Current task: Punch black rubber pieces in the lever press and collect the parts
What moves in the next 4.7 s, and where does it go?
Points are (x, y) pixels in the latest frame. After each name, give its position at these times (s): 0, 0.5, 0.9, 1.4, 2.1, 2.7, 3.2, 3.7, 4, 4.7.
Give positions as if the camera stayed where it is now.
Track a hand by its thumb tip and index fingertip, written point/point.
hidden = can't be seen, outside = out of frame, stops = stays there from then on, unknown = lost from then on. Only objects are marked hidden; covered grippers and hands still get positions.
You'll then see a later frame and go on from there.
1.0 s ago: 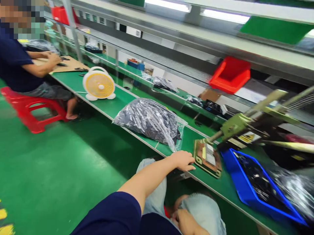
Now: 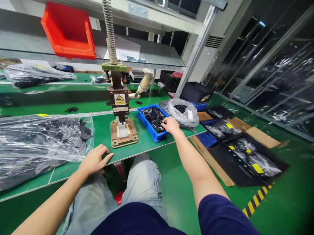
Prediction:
tape-wrapped press lever: (142, 86) (142, 86) (142, 86) (142, 86) (142, 86) (147, 84) (148, 90) (144, 113) stops
small black clip: hidden hidden (132, 141) (112, 154) (109, 154) (121, 126) (122, 125) (122, 126) hidden hidden
left hand: (112, 154)/(108, 155) (112, 153)/(109, 154) (116, 153)/(116, 147) (113, 156)/(115, 153) (107, 155)/(107, 154) (118, 127)/(120, 127) (118, 128)/(122, 128) (116, 129)/(121, 127) (86, 133)/(91, 128) (97, 129)/(90, 129)
right hand: (162, 124)/(163, 123) (160, 118)/(161, 118) (135, 139)/(132, 139) (117, 149)/(115, 152) (109, 153)/(107, 151) (140, 76)/(139, 66) (135, 84)/(142, 88) (139, 127)/(141, 128) stops

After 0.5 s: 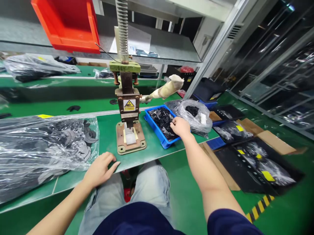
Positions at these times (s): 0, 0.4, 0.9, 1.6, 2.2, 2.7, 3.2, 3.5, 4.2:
tape-wrapped press lever: (164, 91) (164, 91) (164, 91) (164, 91) (165, 90) (165, 97) (156, 122) stops
small black clip: hidden (141, 153) (120, 168) (116, 168) (129, 131) (129, 130) (129, 131) hidden hidden
left hand: (118, 162)/(115, 162) (123, 165)/(124, 159) (120, 171)/(122, 166) (114, 170)/(114, 166) (125, 132)/(127, 133) (125, 133)/(128, 133) (123, 134)/(128, 132) (90, 138)/(96, 131) (102, 134)/(95, 134)
right hand: (171, 123)/(172, 123) (145, 151)/(140, 150) (125, 162)/(122, 164) (116, 168)/(113, 164) (168, 90)/(163, 70) (156, 96)/(163, 99) (152, 140)/(154, 142) stops

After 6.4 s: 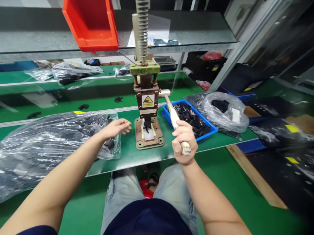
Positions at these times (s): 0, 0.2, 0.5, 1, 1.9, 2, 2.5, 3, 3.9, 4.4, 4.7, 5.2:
tape-wrapped press lever: (175, 119) (174, 119) (173, 119) (174, 119) (173, 119) (173, 119) (173, 118) (173, 119) (172, 118) (190, 83) stops
small black clip: hidden hidden hidden hidden hidden hidden hidden hidden hidden hidden (150, 144) (153, 151)
black crescent rubber piece: (146, 127) (146, 127) (146, 127) (146, 127) (146, 127) (146, 127) (146, 127) (146, 127) (146, 127) (143, 131) (148, 144) (152, 150)
black crescent rubber piece: hidden hidden (109, 144) (108, 143) (120, 140) (122, 141) (127, 128) (140, 127) (140, 129) (136, 133) (139, 146) (144, 151)
left hand: (131, 124)/(130, 126) (110, 138)/(111, 134) (109, 152)/(111, 141) (109, 144)/(109, 142) (117, 141)/(122, 136) (119, 143)/(125, 138) (130, 129)/(126, 133) (143, 127)/(139, 128) (144, 127)/(139, 128) (142, 130)/(135, 132) (144, 143)/(137, 145) (149, 149)/(141, 150)
right hand: (173, 141)/(175, 142) (173, 140)/(175, 141) (173, 139)/(175, 140) (172, 140)/(175, 141) (173, 140)/(175, 141) (173, 140)/(175, 141) (172, 140)/(175, 140) (173, 140)/(174, 140) (173, 140)/(175, 141) (181, 110)/(187, 99) (147, 149)/(148, 142) (150, 151)/(150, 149)

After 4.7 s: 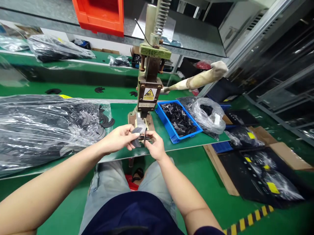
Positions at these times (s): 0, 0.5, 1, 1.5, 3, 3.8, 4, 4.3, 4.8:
small black clip: (146, 136) (150, 143) hidden hidden hidden hidden hidden hidden hidden
black crescent rubber piece: (145, 136) (149, 142) (146, 136) (147, 141) hidden hidden hidden hidden hidden
black crescent rubber piece: (136, 136) (141, 142) (143, 145) (148, 152) hidden hidden hidden hidden hidden
small black clip: hidden hidden hidden hidden hidden (164, 142) (154, 151) (148, 152) (139, 122)
left hand: (143, 134)/(134, 136) (148, 139)/(138, 141) (147, 139)/(135, 144) (152, 144)/(149, 143) (141, 156)/(137, 157) (142, 153)/(142, 152) (145, 155)/(145, 153) (145, 156)/(148, 151) (133, 123)/(134, 122)
right hand: (142, 141)/(144, 135) (146, 142)/(145, 141) (146, 145)/(145, 143) (153, 146)/(151, 145) (177, 128)/(178, 126) (164, 142)/(163, 138) (155, 151)/(153, 147) (151, 154)/(149, 150) (201, 99)/(196, 80)

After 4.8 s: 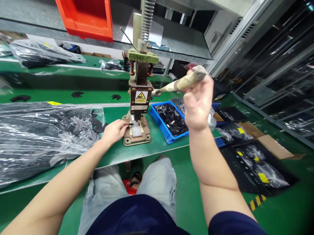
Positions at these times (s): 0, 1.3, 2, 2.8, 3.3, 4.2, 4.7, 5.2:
tape-wrapped press lever: (182, 84) (165, 117) (164, 115) stops
black crescent rubber piece: (103, 128) (103, 128) (103, 128) (109, 123) (129, 123) (135, 123) stops
right hand: (187, 99)/(182, 82) (161, 138)/(163, 137) (163, 135)/(164, 135) stops

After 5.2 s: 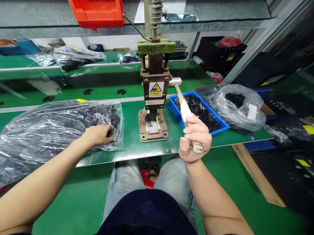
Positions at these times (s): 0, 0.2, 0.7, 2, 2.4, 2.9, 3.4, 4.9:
tape-wrapped press lever: (186, 112) (186, 112) (186, 112) (186, 112) (186, 112) (186, 111) (187, 112) (225, 63)
black crescent rubber piece: (149, 120) (149, 120) (149, 120) (149, 120) (149, 120) (149, 120) (149, 120) (144, 131)
black crescent rubber piece: (113, 133) (116, 132) (119, 120) (131, 117) (132, 122) (142, 119) (145, 120) (137, 131)
left hand: (114, 138)/(110, 133) (118, 137)/(115, 133) (121, 126)/(121, 124) (142, 116)/(139, 118) (135, 119)/(135, 119) (147, 119)/(142, 121) (150, 120)/(143, 122) (141, 129)/(135, 133)
right hand: (181, 139)/(186, 137) (181, 139)/(186, 137) (181, 139)/(186, 138) (182, 139)/(186, 138) (182, 139)/(186, 138) (182, 139)/(187, 138) (181, 139)/(187, 138) (169, 124)/(173, 113)

